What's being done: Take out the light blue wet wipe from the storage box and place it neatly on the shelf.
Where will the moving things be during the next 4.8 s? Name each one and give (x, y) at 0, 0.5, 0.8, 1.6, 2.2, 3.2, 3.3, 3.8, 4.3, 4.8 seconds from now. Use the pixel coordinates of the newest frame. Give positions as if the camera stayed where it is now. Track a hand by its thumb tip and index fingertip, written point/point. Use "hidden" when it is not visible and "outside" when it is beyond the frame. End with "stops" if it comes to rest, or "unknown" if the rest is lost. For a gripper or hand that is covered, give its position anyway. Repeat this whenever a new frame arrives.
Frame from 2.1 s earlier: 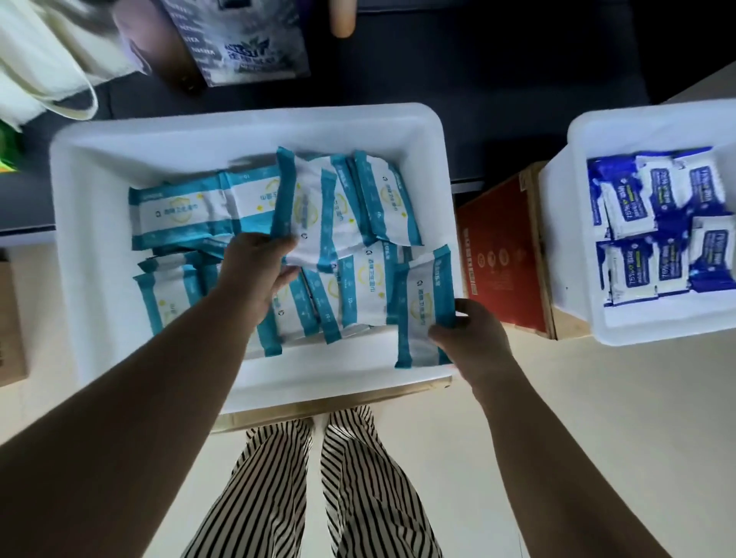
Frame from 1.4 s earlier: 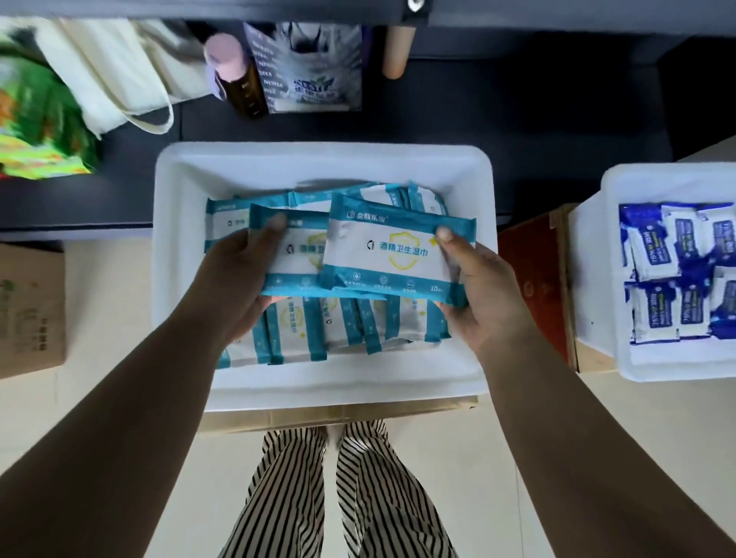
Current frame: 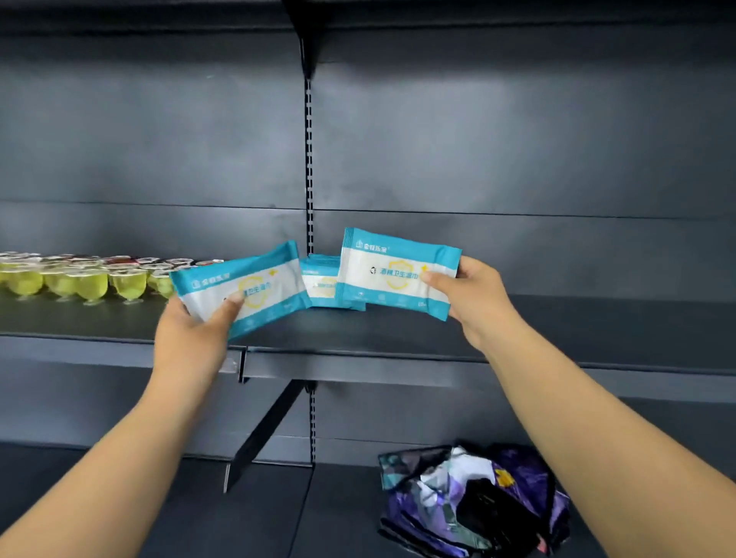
light blue wet wipe pack: (398, 273) (330, 282) (331, 289) (333, 304) hidden hidden hidden hidden hidden hidden
light blue wet wipe pack: (244, 290) (235, 271) (241, 277) (320, 281) (323, 289) stops
left hand: (239, 288)/(226, 278) (228, 274)/(214, 270) (233, 280)/(221, 277) (284, 284)/(270, 271) (307, 315)/(298, 334) (390, 449)/(377, 441) (404, 525)/(390, 515) outside outside outside
right hand: (422, 274)/(423, 263) (341, 279)/(347, 270) (338, 285)/(346, 274) (341, 281)/(340, 272) (335, 288)/(340, 281) (429, 440)/(428, 426) (449, 510)/(446, 488) outside outside outside

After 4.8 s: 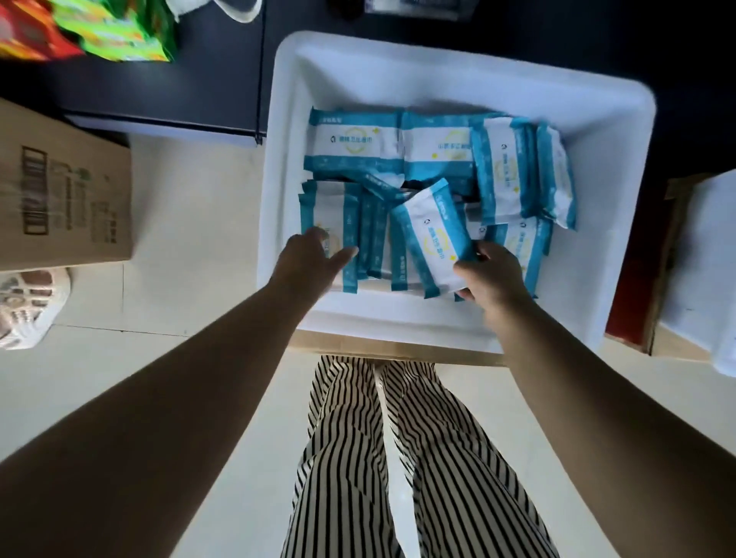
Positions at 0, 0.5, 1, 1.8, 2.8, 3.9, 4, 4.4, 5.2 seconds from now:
light blue wet wipe pack: (435, 238) (478, 219) (587, 177) hidden hidden hidden hidden hidden hidden
light blue wet wipe pack: (329, 224) (332, 225) (322, 245) hidden hidden hidden hidden hidden hidden
left hand: (353, 242)/(323, 238) (343, 218)/(342, 262) (329, 255)/(329, 256) unknown
right hand: (454, 263)/(453, 249) (496, 232)/(499, 237) (583, 167)/(549, 175) unknown

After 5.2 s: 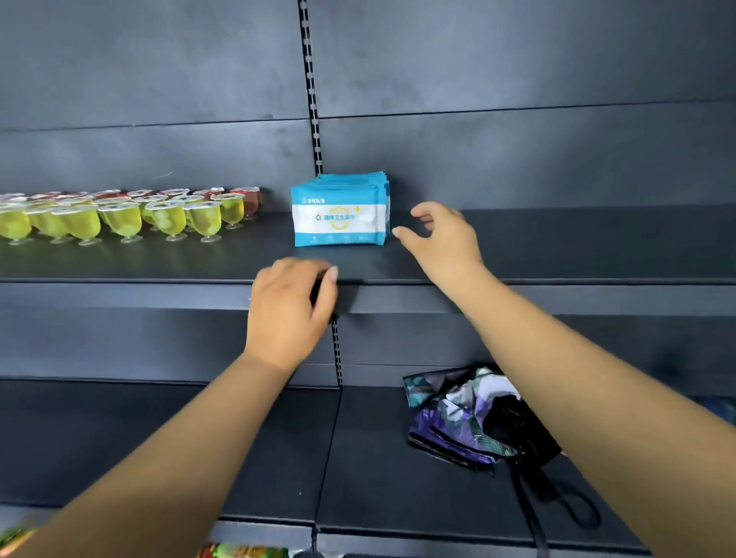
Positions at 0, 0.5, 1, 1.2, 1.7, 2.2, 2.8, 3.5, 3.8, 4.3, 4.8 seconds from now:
light blue wet wipe pack: outside outside outside outside outside outside outside (678, 484) (676, 358) (511, 220) (461, 187)
light blue wet wipe pack: outside outside outside outside outside outside outside (552, 482) (542, 381) (419, 215) (378, 132)
left hand: (331, 266)/(327, 275) outside outside outside outside outside outside (582, 500)/(581, 475) (577, 400)/(565, 364) (429, 220)/(415, 207) (375, 128)/(357, 132)
right hand: (394, 225)/(408, 208) (534, 551)/(532, 529) outside outside outside outside outside outside outside (545, 205)/(549, 186) (475, 181)/(483, 174)

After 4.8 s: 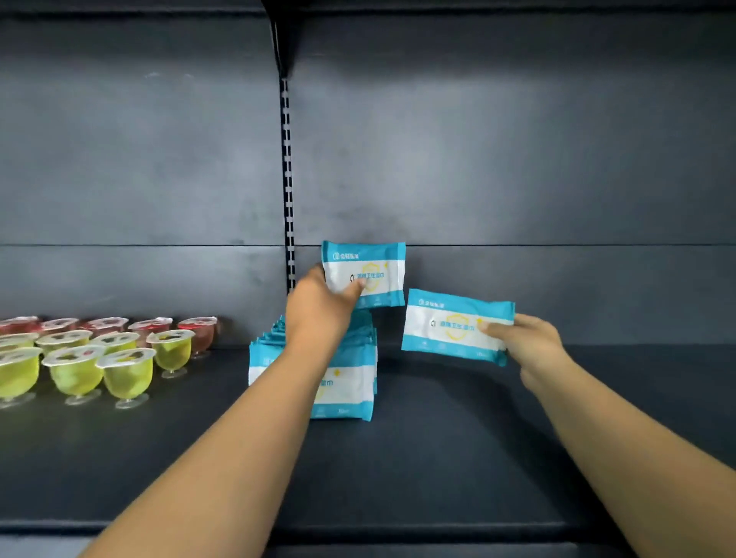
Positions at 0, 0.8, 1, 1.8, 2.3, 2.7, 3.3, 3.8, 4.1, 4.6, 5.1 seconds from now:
light blue wet wipe pack: (458, 327) (412, 324) (412, 325) (402, 328) hidden hidden hidden hidden hidden hidden hidden
light blue wet wipe pack: (365, 275) (346, 267) (347, 267) (443, 305) (411, 327) (412, 325) (412, 324) (412, 324) (412, 324) hidden hidden
left hand: (361, 272)/(340, 273) (345, 264)/(320, 264) (345, 264)/(321, 265) (402, 327)/(381, 304) (371, 379)/(374, 322) (345, 393)/(355, 318) (367, 340)/(351, 286) (573, 529)/(516, 486) outside unknown
right hand: (477, 326)/(484, 317) (424, 319)/(444, 306) (423, 321)/(448, 308) (455, 301)/(455, 294) (425, 320)/(426, 313) (422, 333)/(435, 314) (448, 334)/(459, 319) (610, 487)/(593, 455) outside outside unknown

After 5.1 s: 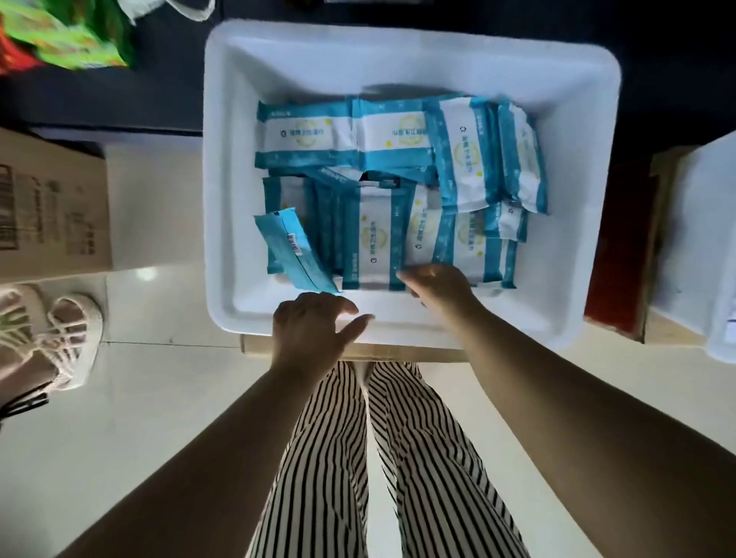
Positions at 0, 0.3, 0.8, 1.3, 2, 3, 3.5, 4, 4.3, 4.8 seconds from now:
light blue wet wipe pack: (375, 236) (375, 236) (368, 240) (381, 263) (456, 229) (488, 261) (496, 268) hidden hidden hidden
light blue wet wipe pack: (296, 251) (296, 251) (296, 251) (298, 266) (317, 224) (381, 249) (393, 261) hidden hidden hidden
left hand: (370, 318)/(347, 325) (374, 312)/(354, 304) (372, 311)/(354, 300) (300, 187)/(280, 221) (291, 239)/(271, 195) (368, 229)/(342, 240) (397, 256)/(351, 249) unknown
right hand: (395, 265)/(397, 283) (370, 235)/(389, 270) (362, 225)/(378, 183) (389, 259)/(396, 242) (457, 229)/(458, 208) (495, 263)/(501, 256) (521, 269)/(521, 270) unknown

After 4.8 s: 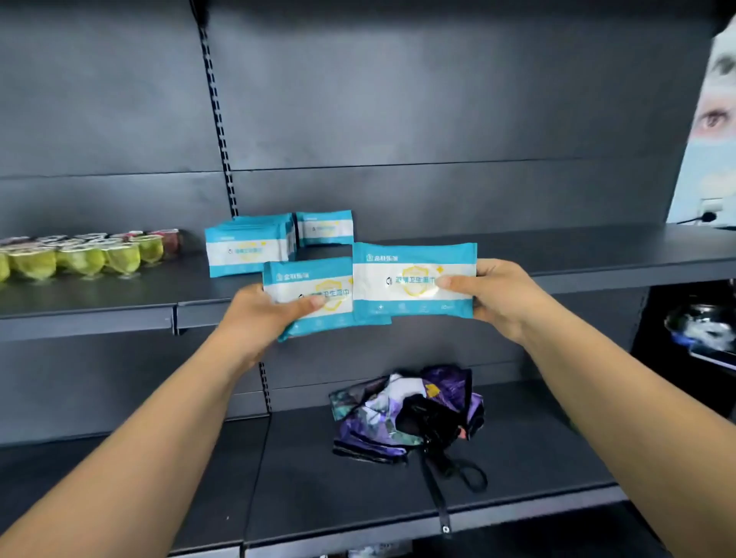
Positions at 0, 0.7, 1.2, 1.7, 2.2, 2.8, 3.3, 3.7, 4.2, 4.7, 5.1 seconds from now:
light blue wet wipe pack: (414, 280) (348, 229) (329, 230) (327, 219) (327, 219) hidden hidden hidden hidden hidden hidden
light blue wet wipe pack: (316, 297) (260, 241) (262, 244) (272, 248) (345, 225) (330, 229) (328, 229) (330, 221) hidden hidden hidden
left hand: (323, 301)/(316, 285) (260, 244)/(245, 247) (266, 250)/(251, 251) (270, 245)/(232, 249) (312, 276)/(302, 284) (305, 272)/(303, 286) (313, 267)/(302, 286) (308, 266)/(298, 274) (386, 489)/(379, 475) outside outside
right hand: (435, 283)/(432, 274) (355, 229)/(360, 222) (337, 228)/(343, 223) (299, 196)/(299, 212) (357, 224)/(355, 214) (339, 227)/(341, 220) (343, 219)/(353, 210) (348, 239)/(348, 234) (422, 444)/(422, 445) outside outside

